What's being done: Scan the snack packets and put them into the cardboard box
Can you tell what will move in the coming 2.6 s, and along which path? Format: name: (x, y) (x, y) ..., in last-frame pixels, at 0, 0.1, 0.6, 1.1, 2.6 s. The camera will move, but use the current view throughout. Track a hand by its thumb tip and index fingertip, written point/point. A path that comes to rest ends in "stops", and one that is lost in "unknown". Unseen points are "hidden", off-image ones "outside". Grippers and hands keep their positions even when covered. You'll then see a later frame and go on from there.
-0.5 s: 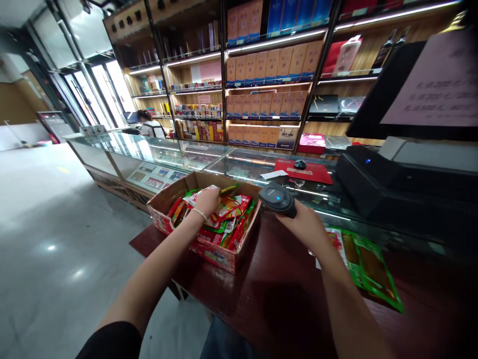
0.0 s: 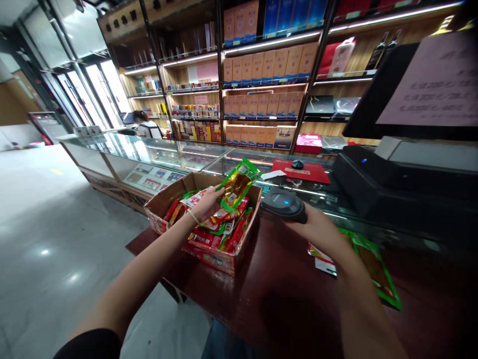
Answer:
black handheld barcode scanner: (284, 206) (277, 211) (311, 205) outside (278, 199)
green snack packet: (238, 183) (236, 182) (245, 181) (354, 217) (362, 254)
left hand: (228, 189)/(231, 183) (227, 188)/(230, 182) (236, 188)/(238, 181) (330, 219)/(335, 216) (217, 194)/(218, 193)
right hand: (284, 220)/(281, 202) (279, 224)/(275, 205) (310, 221)/(307, 202) (459, 244)/(465, 247) (274, 214)/(277, 198)

